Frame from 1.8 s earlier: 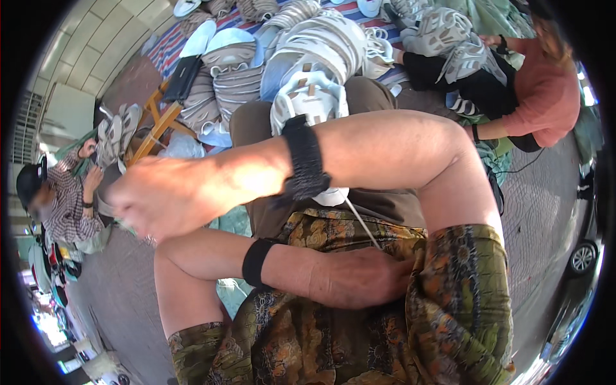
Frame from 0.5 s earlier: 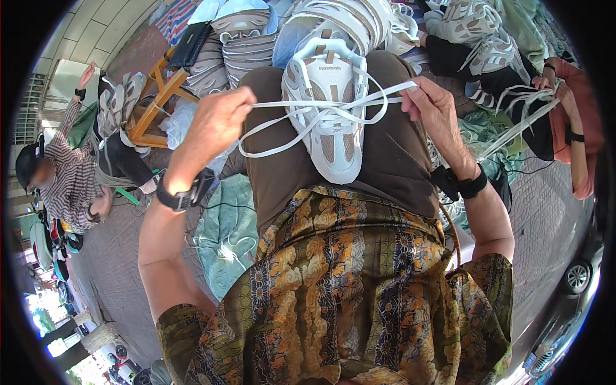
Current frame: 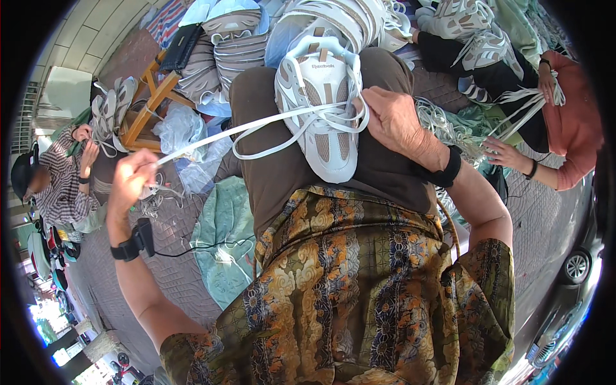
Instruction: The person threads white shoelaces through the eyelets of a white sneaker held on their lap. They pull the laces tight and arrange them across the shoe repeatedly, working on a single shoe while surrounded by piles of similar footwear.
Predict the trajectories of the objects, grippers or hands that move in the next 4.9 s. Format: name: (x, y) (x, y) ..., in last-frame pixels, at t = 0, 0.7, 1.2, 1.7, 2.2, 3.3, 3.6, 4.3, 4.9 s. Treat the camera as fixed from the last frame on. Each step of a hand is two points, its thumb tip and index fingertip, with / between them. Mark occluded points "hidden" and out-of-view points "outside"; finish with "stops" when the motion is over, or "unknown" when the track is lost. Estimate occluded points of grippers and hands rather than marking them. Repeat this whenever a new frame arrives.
white shoelace: (313, 112) (318, 114) (328, 109) (336, 104) (338, 103) (331, 102) (328, 101) stops
left hand: (153, 166)/(155, 169) (194, 126)/(195, 118) (306, 127)/(302, 120) (299, 112)/(301, 102) (308, 121)/(317, 101) (268, 98)/(281, 83) (229, 105)/(237, 91) (135, 170)/(135, 170) (132, 208)/(133, 207)
right hand: (365, 104)/(368, 104) (389, 94)/(387, 87) (372, 110)/(373, 107) (470, 82)/(469, 80) (529, 112)/(529, 116) (382, 96)/(383, 91) (380, 105)/(381, 99) (526, 137)/(526, 126) (525, 139)/(522, 133)

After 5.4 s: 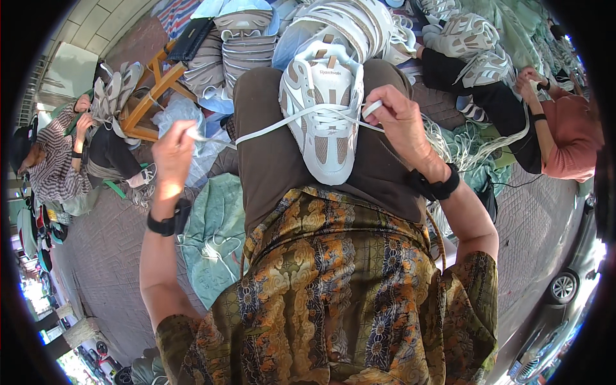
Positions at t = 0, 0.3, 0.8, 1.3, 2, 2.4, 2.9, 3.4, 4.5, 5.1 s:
white shoelace: (327, 114) (325, 116) (324, 117) (328, 117) (331, 121) (330, 121) (331, 122) (335, 123) (329, 117) (330, 113)
left hand: (187, 131)/(191, 122) (286, 100)/(289, 93) (292, 105)/(297, 98) (298, 105)/(303, 98) (308, 98)/(314, 95) (304, 99)/(311, 100) (310, 102)/(309, 98) (320, 99)/(317, 95) (288, 110)/(289, 99) (282, 98)/(277, 95)
right hand: (376, 107)/(370, 101) (370, 106)/(366, 101) (369, 110)/(362, 104) (366, 103)/(361, 94) (363, 104)/(357, 98) (361, 102)/(354, 99) (335, 104)/(330, 100) (345, 101)/(343, 99) (385, 146)/(378, 130) (404, 112)/(407, 121)

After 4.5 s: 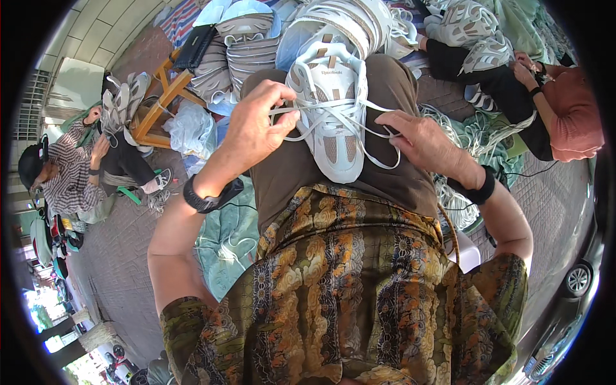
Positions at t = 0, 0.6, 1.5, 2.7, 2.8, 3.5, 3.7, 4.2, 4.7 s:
white shoelace: (335, 114) (336, 109) (328, 110) (340, 105) (341, 105) (342, 103) (342, 103) (339, 106) (336, 105)
left hand: (294, 109)/(294, 98) (287, 97)/(283, 95) (156, 127)/(155, 128) (303, 111)/(311, 102) (302, 112)/(312, 103) (314, 112)/(321, 98) (316, 104)/(322, 89) (297, 105)/(294, 101) (302, 99)/(297, 93)
right hand: (393, 140)/(385, 124) (409, 104)/(413, 113) (366, 116)/(364, 116) (424, 80)/(421, 75) (435, 78)/(432, 73) (520, 88)/(518, 84) (505, 80)/(506, 82) (410, 76)/(405, 73) (339, 76)/(335, 71)

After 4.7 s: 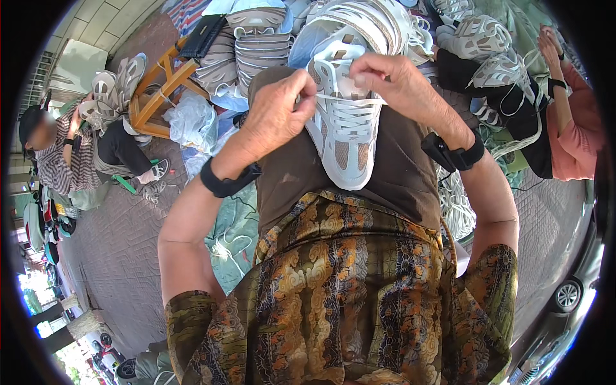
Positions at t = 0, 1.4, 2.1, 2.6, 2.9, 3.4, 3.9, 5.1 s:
white shoelace: (350, 110) (364, 100) (362, 107) (350, 113) (351, 115) (348, 116) (348, 117) (356, 118)
left hand: (316, 100)/(312, 93) (340, 69)/(341, 54) (346, 78)/(342, 67) (352, 71)/(353, 67) (353, 70)/(353, 65) (354, 70)/(353, 66) (354, 65)/(354, 65) (347, 104)/(339, 99)

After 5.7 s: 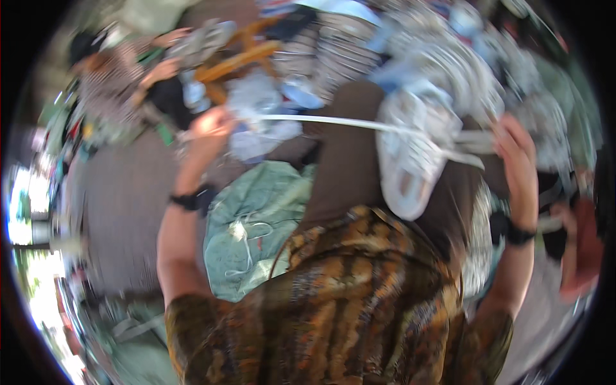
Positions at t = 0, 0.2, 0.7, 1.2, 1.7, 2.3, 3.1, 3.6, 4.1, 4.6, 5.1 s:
white shoelace: (412, 137) (405, 137) (405, 138) (422, 153) (418, 154) (424, 157) (418, 151) (418, 148) (420, 148) (521, 207) (423, 161)
left hand: (233, 122)/(231, 124) (196, 138)/(194, 141) (177, 148)/(177, 149) (354, 142)/(363, 123) (369, 138)/(375, 129) (394, 146)/(385, 152) (335, 108)/(325, 119) (300, 101)/(304, 90) (401, 144)/(411, 135) (488, 187)/(507, 175) (359, 155)/(367, 155)
right hand: (500, 128)/(492, 121) (462, 125)/(457, 124) (461, 136)/(462, 133) (431, 210)/(432, 209) (439, 153)/(442, 149) (439, 147)/(435, 157) (449, 153)/(448, 156) (428, 170)/(428, 170) (429, 160)/(427, 153) (562, 232)/(558, 219) (553, 221)/(555, 216)

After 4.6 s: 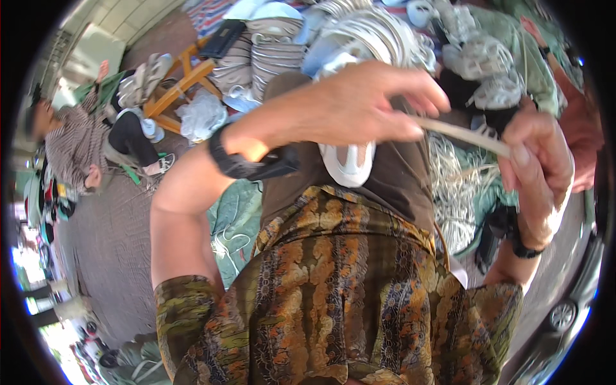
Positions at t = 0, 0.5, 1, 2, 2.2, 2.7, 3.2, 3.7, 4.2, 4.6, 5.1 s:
white and beige sneaker upper: (346, 154) (346, 154) (346, 154) (346, 154) (346, 154) (346, 154) (346, 154) (367, 115) (364, 119) stops
white shoelace: (460, 135) (349, 126) (310, 113) (318, 113) (331, 115) (362, 120) (351, 117) (355, 126) stops
left hand: (417, 127)/(437, 111) (292, 140)/(301, 139) (373, 142)/(382, 117) (369, 164)/(380, 149) (353, 163)/(360, 161) (344, 138)/(351, 125) (350, 154)/(349, 156) (338, 100)/(335, 100) (338, 103)/(335, 103) (335, 100)/(332, 101) (331, 100)/(330, 100)
right hand: (518, 143)/(508, 133) (511, 143)/(512, 138) (377, 149)/(374, 151) (375, 156)/(371, 151) (367, 157)/(358, 149) (366, 150)/(370, 147) (365, 153)/(363, 148) (389, 111)/(386, 113) (372, 114)/(369, 114) stops

